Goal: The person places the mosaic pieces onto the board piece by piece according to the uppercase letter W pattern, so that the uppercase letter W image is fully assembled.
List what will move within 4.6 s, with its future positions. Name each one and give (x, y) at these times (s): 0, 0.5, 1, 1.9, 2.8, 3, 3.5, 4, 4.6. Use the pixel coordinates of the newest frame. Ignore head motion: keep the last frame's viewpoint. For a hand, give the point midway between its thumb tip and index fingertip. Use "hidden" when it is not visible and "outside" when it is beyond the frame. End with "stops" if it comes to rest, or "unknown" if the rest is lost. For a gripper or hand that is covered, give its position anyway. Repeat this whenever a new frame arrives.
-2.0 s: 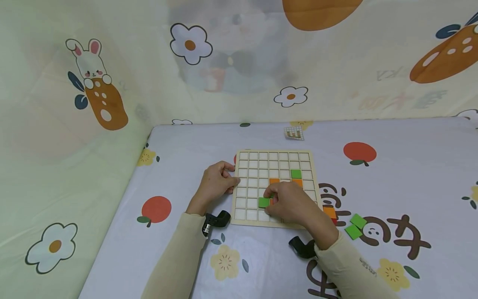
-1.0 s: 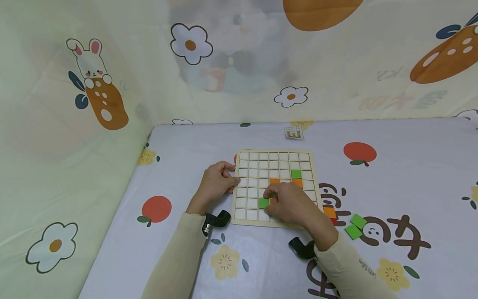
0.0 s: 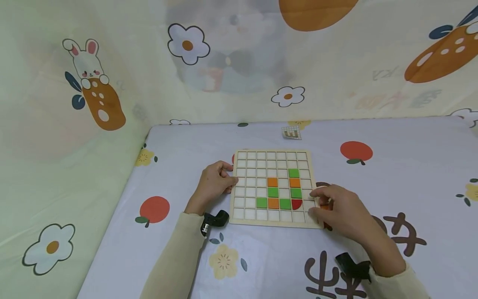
green square tile: (355, 219) (355, 219) (356, 219) (351, 213) (338, 204) (334, 202) (314, 192) (291, 186) (263, 179)
right hand: (315, 202) (359, 212) (358, 218) (351, 210) (342, 205) (337, 202) (317, 193) (297, 188) (273, 180)

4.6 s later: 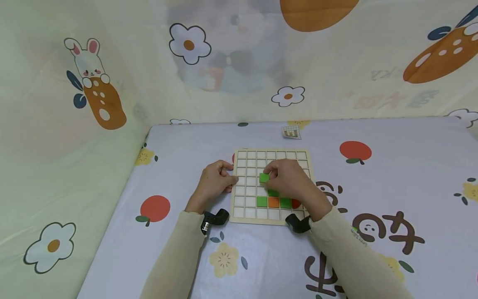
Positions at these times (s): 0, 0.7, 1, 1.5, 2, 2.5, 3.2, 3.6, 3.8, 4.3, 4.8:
green square tile: (264, 178) (253, 171) stops
right hand: (273, 179) (261, 172) (260, 172) (259, 171) (259, 171) (259, 171) (265, 165) (295, 172) (311, 180) (331, 203) (331, 212)

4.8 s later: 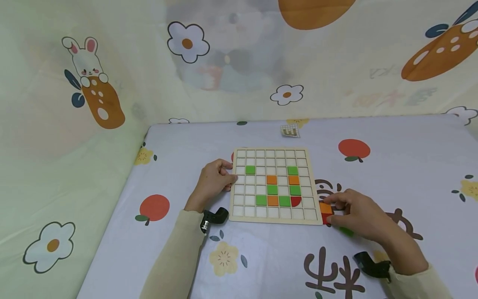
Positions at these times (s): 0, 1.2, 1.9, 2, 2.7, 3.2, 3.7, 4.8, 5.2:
orange square tile: (326, 208) (323, 200) (315, 193) (311, 191) (272, 179) (261, 177) (253, 178) stops
right hand: (330, 210) (329, 199) (318, 194) (315, 192) (282, 181) (271, 179) (262, 180) stops

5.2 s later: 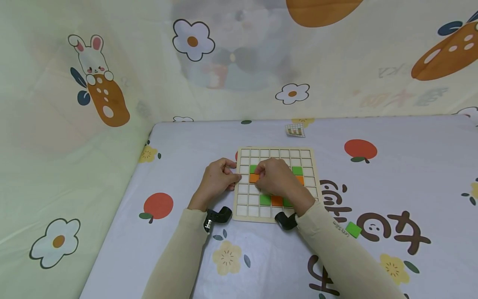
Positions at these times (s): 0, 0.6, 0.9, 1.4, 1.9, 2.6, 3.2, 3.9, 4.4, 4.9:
green square tile: (353, 229) (353, 229) (353, 229) (353, 229) hidden hidden (353, 229) (347, 225) (346, 223) (338, 215)
right hand: (265, 180) (264, 180) (263, 179) (263, 175) (286, 179) (345, 213) (355, 228) (350, 220) (350, 222) (342, 216)

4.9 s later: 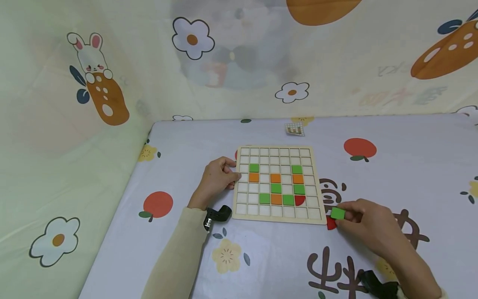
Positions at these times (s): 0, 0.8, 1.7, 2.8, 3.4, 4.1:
green square tile: (338, 213) (303, 197) (275, 190) (255, 185) stops
right hand: (342, 214) (308, 197) (282, 190) (263, 187) stops

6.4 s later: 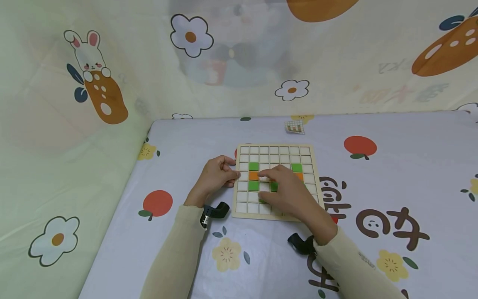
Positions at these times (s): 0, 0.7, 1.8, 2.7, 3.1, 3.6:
red quarter-circle tile: (335, 218) hidden (329, 225) (315, 227) (313, 225) (310, 226)
right hand: (267, 183) (320, 203) (334, 221) (321, 224) (317, 225) (312, 223)

